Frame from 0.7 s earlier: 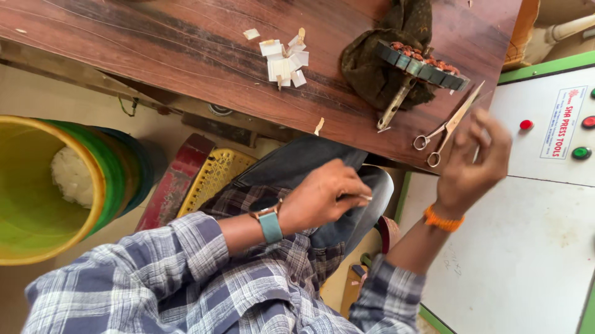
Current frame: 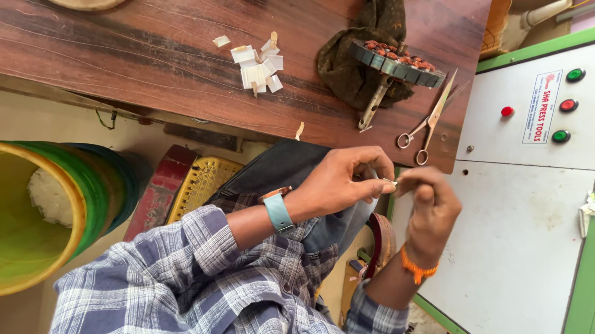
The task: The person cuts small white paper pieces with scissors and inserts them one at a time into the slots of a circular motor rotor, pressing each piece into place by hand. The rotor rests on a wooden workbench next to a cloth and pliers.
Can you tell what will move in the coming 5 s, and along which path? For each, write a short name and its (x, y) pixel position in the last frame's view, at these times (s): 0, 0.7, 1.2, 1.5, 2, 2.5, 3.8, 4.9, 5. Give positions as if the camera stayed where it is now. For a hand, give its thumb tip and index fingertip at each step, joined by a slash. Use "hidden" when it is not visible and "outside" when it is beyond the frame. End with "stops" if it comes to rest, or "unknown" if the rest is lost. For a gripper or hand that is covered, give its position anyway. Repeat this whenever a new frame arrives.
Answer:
metal scissors: (431, 121) (431, 121) (431, 121) (431, 121) (426, 138) (410, 198) (348, 200) (424, 207) (419, 204)
small white paper piece: (391, 184) (368, 193) (372, 189) (374, 186) (359, 199) (382, 172) (354, 168) (365, 199) (365, 199)
left hand: (391, 188)/(387, 183) (365, 195)/(363, 192) (353, 192)/(362, 184) (367, 185)/(371, 183) (358, 197)/(368, 185) (380, 170)/(382, 162) (357, 155)/(355, 156) (361, 204)/(364, 199) (363, 205)/(362, 196)
right hand: (419, 182)/(408, 170) (371, 198)/(372, 190) (353, 186)/(393, 172) (397, 183)/(414, 176) (411, 163)/(438, 151) (353, 208)/(361, 195) (327, 256)/(314, 217) (362, 211)/(378, 190) (358, 205)/(375, 187)

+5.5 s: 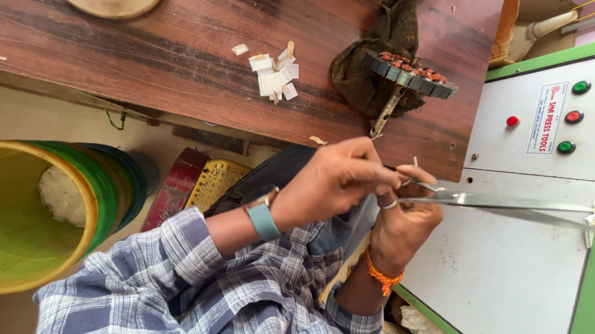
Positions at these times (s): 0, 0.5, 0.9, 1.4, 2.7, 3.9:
metal scissors: (454, 198) (365, 182) (348, 198) (351, 195) (349, 193) (344, 201)
small white paper piece: (373, 186) (371, 163) (358, 153) (357, 155) (360, 147) (355, 158)
left hand: (379, 188)/(395, 185) (371, 154)/(373, 152) (359, 143)/(355, 142) (357, 146)/(356, 142) (355, 140)/(356, 139) (359, 147)/(352, 147)
right hand: (380, 181)/(403, 169) (334, 227)/(327, 188) (338, 258)/(314, 210) (342, 257)/(320, 213) (325, 254)/(319, 214) (321, 263)/(316, 227)

